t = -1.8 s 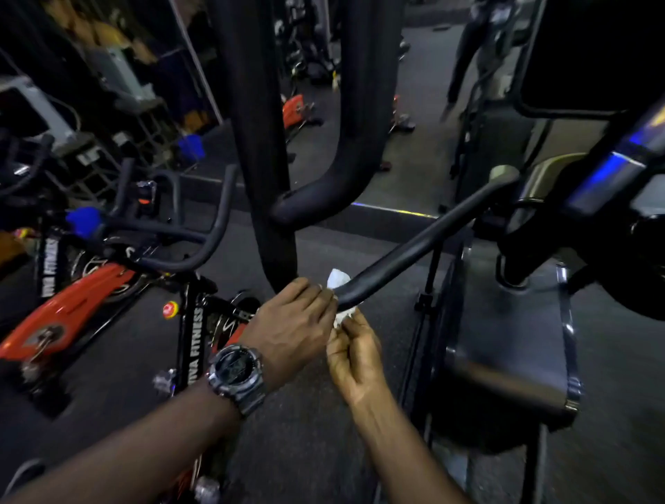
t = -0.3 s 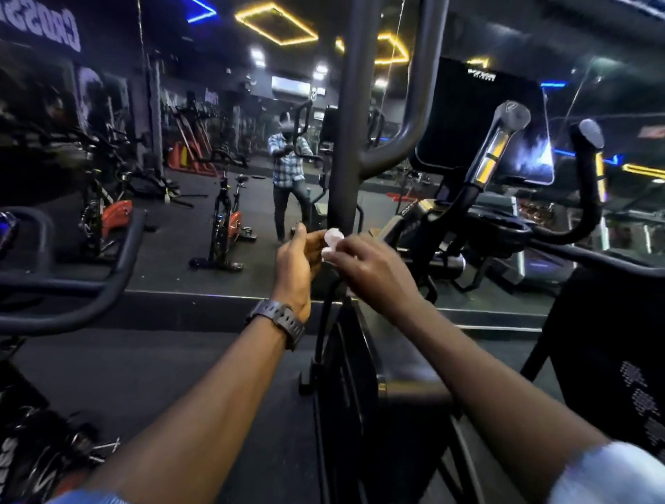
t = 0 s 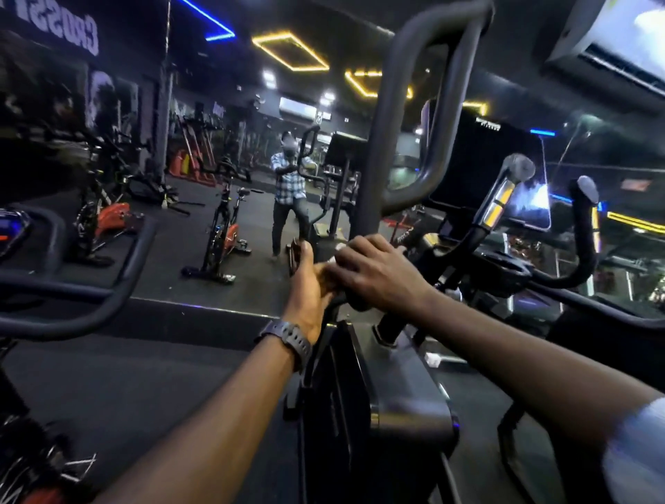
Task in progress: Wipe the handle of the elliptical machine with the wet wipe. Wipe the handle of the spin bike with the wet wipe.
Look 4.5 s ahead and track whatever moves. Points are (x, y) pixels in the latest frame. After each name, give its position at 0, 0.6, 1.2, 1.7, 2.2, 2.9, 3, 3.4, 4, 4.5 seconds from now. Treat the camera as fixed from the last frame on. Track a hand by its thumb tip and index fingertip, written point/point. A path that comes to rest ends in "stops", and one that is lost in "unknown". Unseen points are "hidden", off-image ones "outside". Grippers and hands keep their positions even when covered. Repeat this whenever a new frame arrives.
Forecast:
white wet wipe: (340, 247) (364, 200) (350, 205) (258, 172) (71, 351) (37, 318) (25, 315) outside outside outside
left hand: (307, 242)/(352, 260) (320, 178)/(367, 199) (317, 157)/(365, 181) (172, 113)/(209, 133) outside outside outside outside outside outside
right hand: (341, 279)/(337, 266) (365, 211)/(367, 207) (357, 220)/(356, 216) (264, 155)/(256, 149) (78, 336)/(69, 331) (44, 309)/(32, 303) (29, 308)/(20, 302) outside (1, 324)/outside outside

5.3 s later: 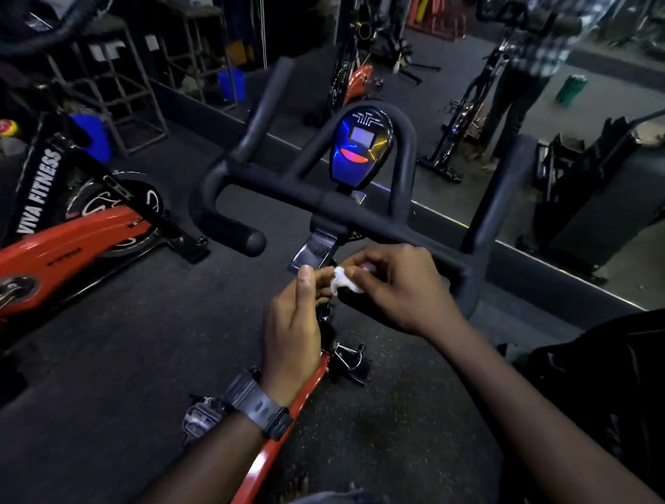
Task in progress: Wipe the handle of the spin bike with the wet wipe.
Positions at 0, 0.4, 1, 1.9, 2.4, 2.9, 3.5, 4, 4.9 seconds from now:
white wet wipe: (345, 280) (364, 280) (402, 326) (325, 289) (344, 277) (398, 307) (430, 292) (454, 285) (476, 306)
left hand: (301, 266)/(339, 268) (310, 260)/(351, 274) (348, 282)/(360, 275) (296, 304)/(310, 278) (301, 299)/(315, 278) (367, 293)/(372, 282) (415, 313)/(423, 312) (442, 316)/(447, 312) (431, 318)/(439, 309)
right hand: (348, 268)/(342, 267) (370, 273)/(354, 273) (403, 338)/(395, 332) (334, 277)/(329, 274) (365, 274)/(349, 273) (438, 332)/(402, 303) (443, 325)/(427, 301) (467, 292)/(464, 281) (468, 321)/(472, 308)

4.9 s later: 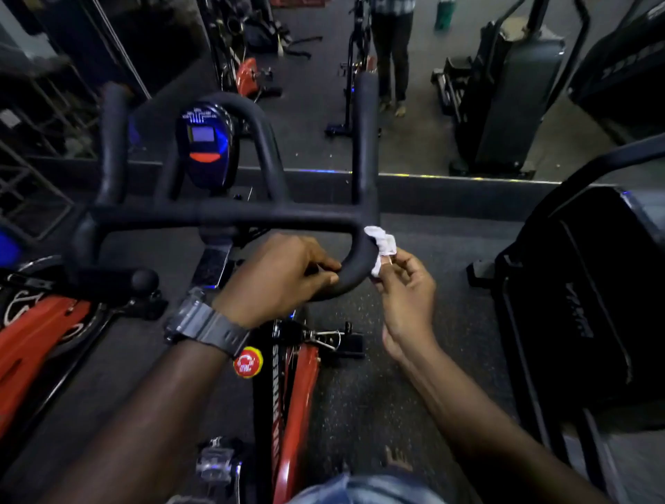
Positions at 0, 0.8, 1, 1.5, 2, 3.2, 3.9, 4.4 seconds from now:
white wet wipe: (381, 246) (381, 255) (381, 257) (381, 263) (349, 162) (361, 157) (380, 153) (377, 171)
left hand: (335, 276)/(341, 265) (282, 289)/(289, 277) (317, 286)/(324, 280) (359, 257)/(369, 236) (343, 201)/(341, 183) (345, 146)/(348, 149) (361, 158)/(362, 152) (374, 163)/(366, 150)
right hand: (379, 263)/(378, 249) (254, 292)/(253, 278) (289, 293)/(281, 282) (380, 260)/(378, 249) (360, 156)/(359, 156) (358, 175)/(360, 175) (385, 169)/(379, 154) (358, 174)/(352, 166)

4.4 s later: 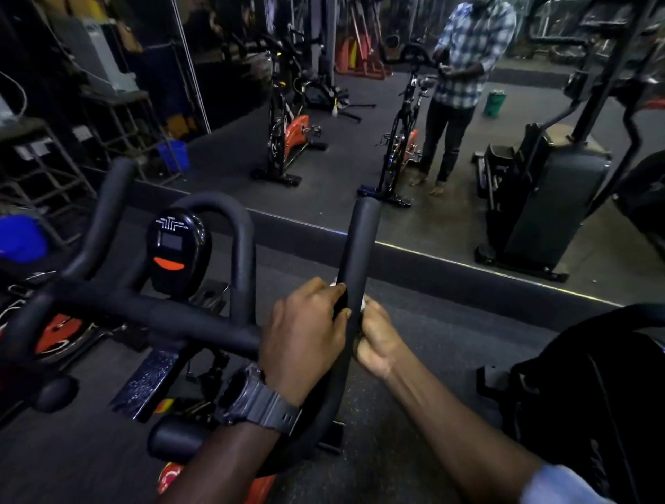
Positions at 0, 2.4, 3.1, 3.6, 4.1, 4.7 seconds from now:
white wet wipe: (361, 303) hidden hidden (269, 354) (273, 373) (278, 339)

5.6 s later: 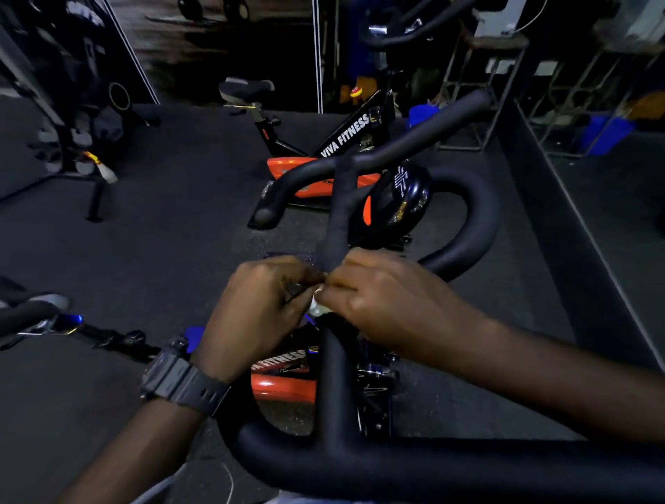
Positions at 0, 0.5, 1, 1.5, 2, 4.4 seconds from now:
white wet wipe: (319, 303) (384, 290) (419, 251) (474, 216) (490, 235) (476, 187)
left hand: (323, 285)/(330, 281) (346, 308)/(350, 299) (397, 292)/(402, 281) (382, 306)/(381, 289) (372, 307)/(383, 286) (510, 227)/(486, 229)
right hand: (340, 300)/(336, 307) (412, 279)/(400, 278) (436, 261)/(423, 256) (474, 219)/(465, 201) (497, 240)/(508, 216) (526, 195)/(460, 209)

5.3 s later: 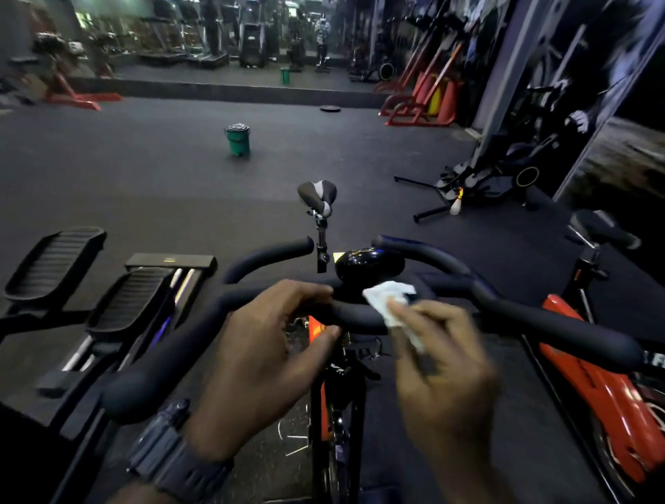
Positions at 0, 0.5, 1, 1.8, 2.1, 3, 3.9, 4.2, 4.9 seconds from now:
white wet wipe: (392, 303) (413, 291) (410, 278) (436, 284) (421, 281) (389, 275) (370, 268) (344, 274) (414, 263)
left hand: (339, 329)/(336, 290) (396, 330)/(393, 304) (450, 307)/(443, 309) (458, 299)/(443, 309) (470, 310)/(449, 321) (455, 276)/(433, 292) (419, 264)/(401, 267) (419, 263)/(401, 269) (436, 283)/(421, 282)
right hand: (396, 327)/(391, 298) (432, 285)/(409, 279) (426, 275)/(407, 270) (441, 321)/(432, 302) (457, 289)/(479, 297) (403, 267)/(394, 274) (381, 262)/(374, 271) (353, 259)/(347, 265) (424, 268)/(418, 268)

